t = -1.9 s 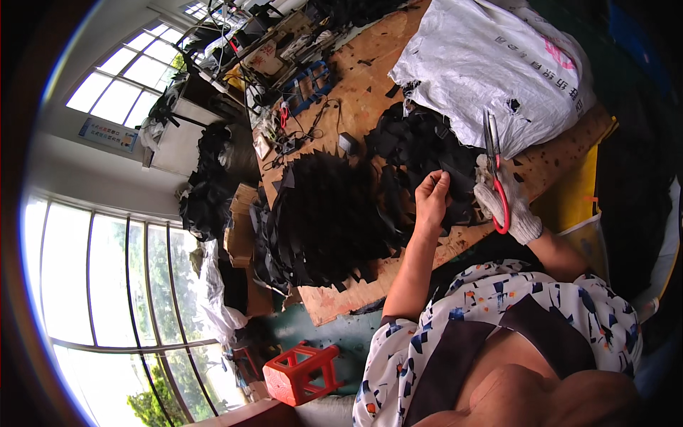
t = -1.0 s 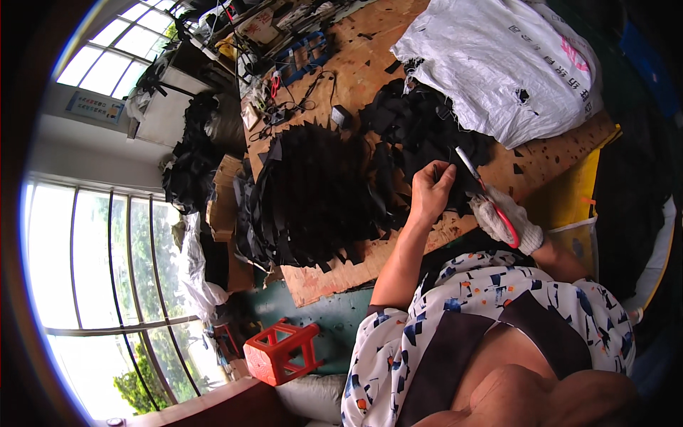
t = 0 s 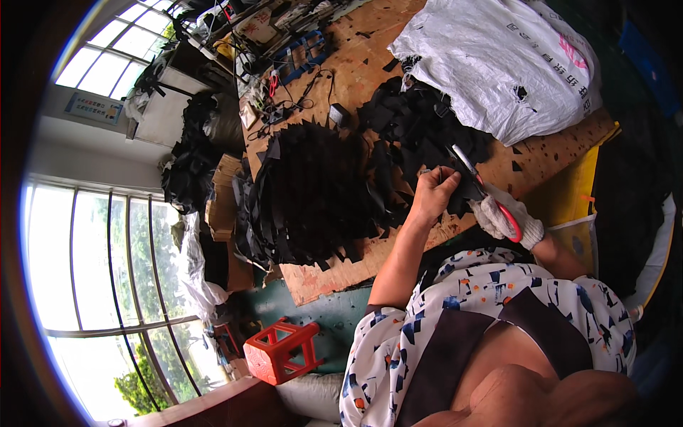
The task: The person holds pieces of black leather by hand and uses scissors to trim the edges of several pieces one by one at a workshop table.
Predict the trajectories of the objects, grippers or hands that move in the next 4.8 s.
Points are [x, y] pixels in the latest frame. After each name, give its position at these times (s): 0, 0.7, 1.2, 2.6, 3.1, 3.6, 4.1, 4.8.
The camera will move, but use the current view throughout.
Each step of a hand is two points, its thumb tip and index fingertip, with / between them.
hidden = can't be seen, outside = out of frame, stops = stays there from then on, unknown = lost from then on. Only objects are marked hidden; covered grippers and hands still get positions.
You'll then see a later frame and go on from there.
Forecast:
red-handled scissors: [485, 190] [514, 165] [510, 173] [484, 190] [481, 193] [480, 194] [489, 186] [495, 181]
black leather piece: [464, 188] [382, 170] [386, 174] hidden hidden hidden hidden hidden
black leather piece: hidden hidden hidden [446, 180] [456, 185] [458, 191] [441, 193] hidden
left hand: [459, 172]/[460, 177] [368, 166]/[372, 160] [397, 162]/[393, 169] [437, 166]/[437, 171] [449, 170]/[445, 176] [451, 173]/[450, 180] [431, 181]/[438, 178] [434, 152]/[420, 154]
right hand: [484, 196]/[474, 194] [514, 163]/[496, 172] [509, 168]/[497, 179] [485, 189]/[471, 188] [475, 205]/[469, 193] [481, 198]/[470, 198] [494, 182]/[479, 189] [496, 176]/[488, 183]

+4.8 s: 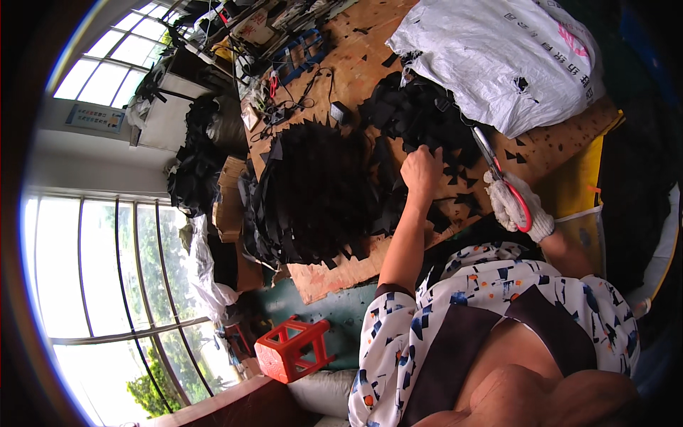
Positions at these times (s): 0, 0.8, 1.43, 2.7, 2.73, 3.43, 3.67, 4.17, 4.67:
black leather piece: hidden [430, 155] [459, 172] [473, 181] [474, 181] [365, 169] hidden hidden hidden
black leather piece: hidden hidden hidden hidden hidden hidden hidden [438, 140] [460, 171]
left hand: [439, 148]/[425, 151] [425, 157]/[410, 146] [448, 155]/[446, 160] [466, 168]/[462, 172] [465, 168]/[462, 172] [376, 156]/[382, 156] [440, 142]/[441, 141] [432, 128]/[430, 131] [449, 158]/[447, 162]
right hand: [501, 171]/[493, 179] [500, 170]/[492, 180] [505, 171]/[491, 191] [498, 185]/[488, 197] [498, 185]/[489, 197] [506, 180]/[493, 184] [508, 178]/[496, 183] [507, 181]/[498, 186] [494, 187]/[484, 180]

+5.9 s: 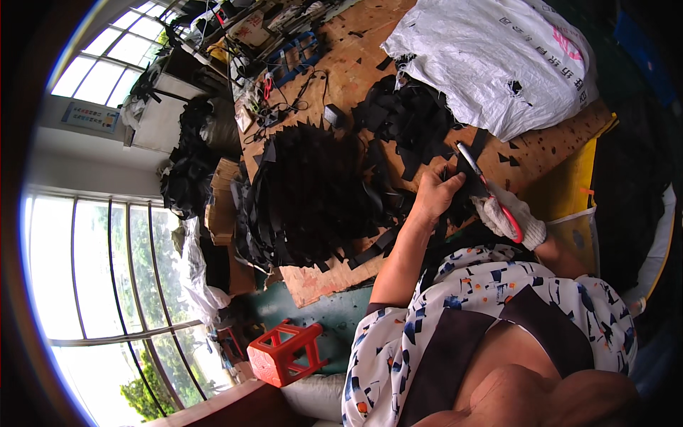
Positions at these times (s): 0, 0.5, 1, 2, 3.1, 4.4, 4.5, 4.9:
red-handled scissors: [488, 189] [486, 190] [497, 180] [518, 174] [498, 183] stops
black leather piece: [470, 179] [466, 185] [327, 219] hidden hidden hidden hidden hidden
black leather piece: hidden hidden hidden [478, 131] [469, 159] [474, 174] [473, 174] [473, 184]
left hand: [464, 173]/[466, 175] [459, 174]/[462, 171] [322, 196]/[329, 187] [473, 148]/[475, 142] [459, 157]/[457, 161] [464, 171]/[463, 175] [465, 172]/[463, 176] [468, 164]/[465, 167]
right hand: [486, 201]/[479, 187] [490, 188]/[482, 197] [502, 177]/[486, 180] [520, 168]/[507, 176] [493, 185]/[482, 180] [499, 181]/[484, 187] [506, 175]/[485, 180] [483, 201]/[484, 171]

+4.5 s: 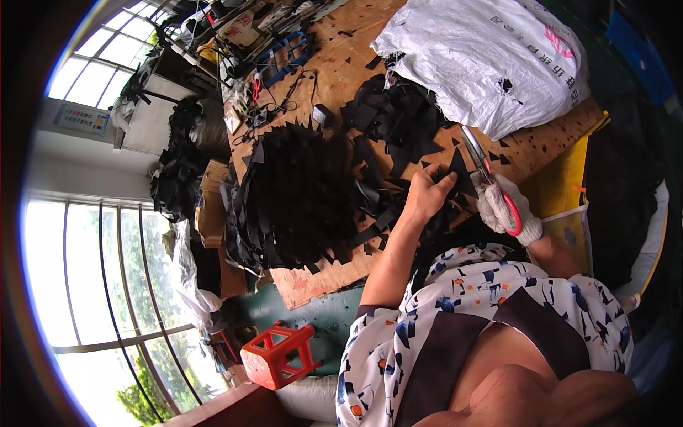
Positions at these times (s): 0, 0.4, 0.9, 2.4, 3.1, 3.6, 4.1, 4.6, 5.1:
red-handled scissors: [490, 178] [486, 181] [487, 180] [479, 186] [479, 188] [480, 186] [475, 187] [484, 182] [488, 187]
black leather piece: [462, 174] [462, 184] [272, 240] hidden hidden hidden hidden hidden hidden
black leather piece: hidden hidden hidden [450, 166] [456, 177] [460, 178] [452, 188] [279, 213] hidden
left hand: [454, 172]/[452, 176] [457, 164]/[454, 167] [250, 218]/[270, 210] [441, 162]/[440, 164] [443, 171]/[442, 172] [448, 176]/[446, 176] [447, 170]/[446, 169] [293, 185]/[296, 187] [400, 153]/[396, 151]
right hand: [495, 174]/[475, 179] [473, 201]/[473, 171] [476, 192]/[471, 171] [477, 179]/[463, 180] [475, 199]/[469, 188] [486, 180]/[472, 188] [466, 202]/[466, 175] [472, 199]/[471, 181] [476, 202]/[475, 184]

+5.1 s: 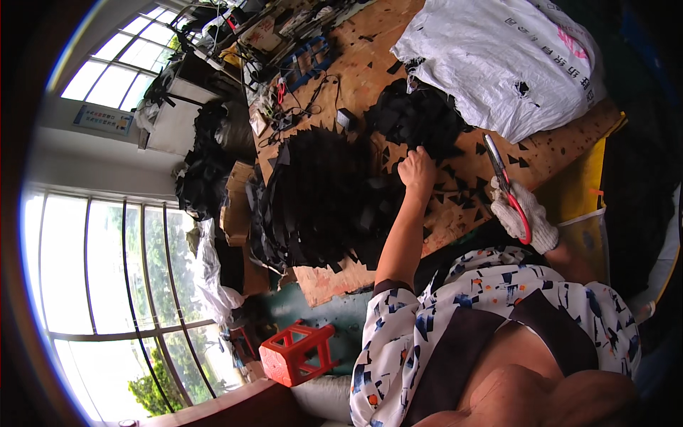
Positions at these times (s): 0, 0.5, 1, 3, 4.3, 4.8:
red-handled scissors: [507, 188] [501, 183] [501, 187] [505, 181] [506, 181] [505, 171]
black leather piece: hidden hidden [411, 148] [481, 161] [486, 170] [486, 175]
left hand: [423, 154]/[419, 153] [417, 154]/[416, 155] [418, 158]/[416, 160] [472, 160]/[473, 163] [476, 171]/[477, 175] [482, 159]/[476, 155]
right hand: [495, 203]/[494, 186] [491, 199]/[489, 186] [497, 178]/[492, 188] [497, 193]/[491, 185] [506, 190]/[497, 182] [495, 188]/[495, 155]

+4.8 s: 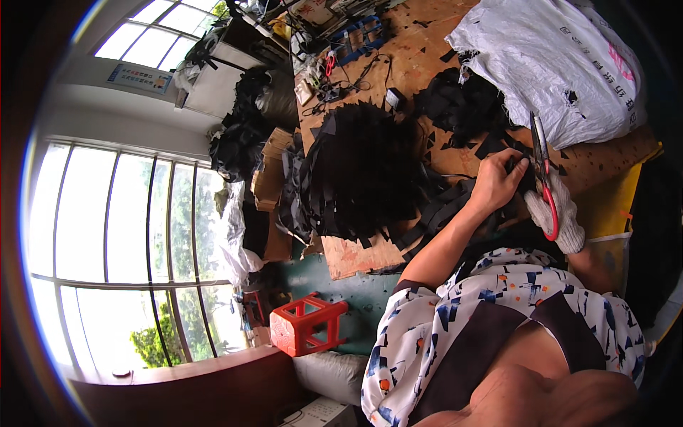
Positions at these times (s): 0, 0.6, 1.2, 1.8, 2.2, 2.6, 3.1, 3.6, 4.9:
red-handled scissors: [544, 176] [548, 184] [546, 191] [548, 190] [555, 192] [560, 193] [560, 192] [554, 191] [536, 192]
black leather piece: [526, 176] [255, 153] [335, 128] hidden hidden hidden hidden hidden hidden
black leather piece: hidden hidden hidden hidden hidden [439, 91] [439, 91] [442, 95] [515, 163]
small pile of black leather pieces: [462, 105] [462, 105] [462, 105] [462, 105] [462, 105] [473, 112] [494, 129] [481, 130] [481, 130]
left hand: [524, 160]/[519, 156] [214, 120]/[234, 95] [361, 98]/[339, 96] [365, 97]/[346, 88] [454, 93]/[434, 72] [488, 121]/[472, 95] [491, 104]/[478, 94] [437, 110]/[426, 109] [502, 166]/[502, 164]
right hand: [532, 191]/[537, 159] [554, 171]/[534, 163] [533, 203]/[535, 182] [535, 205]/[537, 185] [541, 206]/[542, 187] [545, 207]/[544, 188] [545, 207]/[549, 184] [540, 205]/[541, 190] [526, 205]/[524, 184]

